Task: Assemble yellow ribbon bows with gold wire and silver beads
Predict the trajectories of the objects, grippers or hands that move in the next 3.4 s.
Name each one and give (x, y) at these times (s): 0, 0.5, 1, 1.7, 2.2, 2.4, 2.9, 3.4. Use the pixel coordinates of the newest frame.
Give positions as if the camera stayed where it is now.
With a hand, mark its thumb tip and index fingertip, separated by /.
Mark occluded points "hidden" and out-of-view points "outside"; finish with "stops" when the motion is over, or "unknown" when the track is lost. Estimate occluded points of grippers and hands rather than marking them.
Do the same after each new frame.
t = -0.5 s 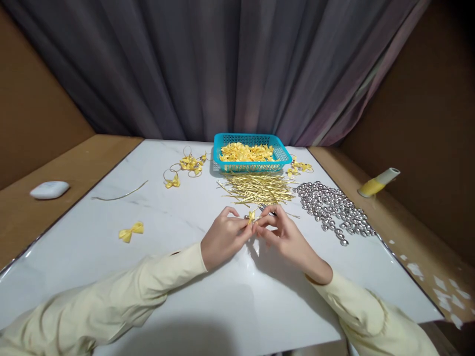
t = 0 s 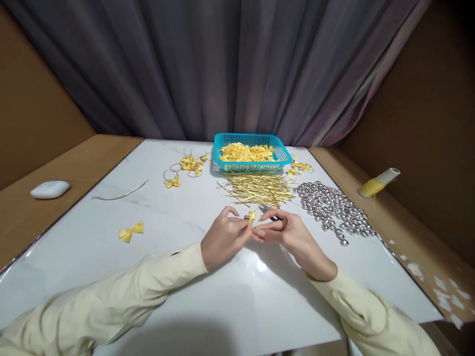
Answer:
yellow ribbon bow with gold wire and silver bead: (251, 218) (250, 217) (252, 219) (255, 225) (258, 231) (260, 233) stops
left hand: (251, 224)/(249, 239) (252, 224)/(247, 239) (254, 227)/(248, 240) (256, 234)/(250, 246) (256, 240)/(254, 248) (257, 243)/(253, 251) (260, 245)/(256, 250) (260, 243)/(258, 245)
right hand: (259, 230)/(263, 221) (256, 231)/(254, 230) (262, 225)/(255, 224) (262, 228)/(262, 220) (264, 232)/(264, 224) (266, 234)/(265, 225) (268, 234)/(267, 226) (268, 237)/(269, 227)

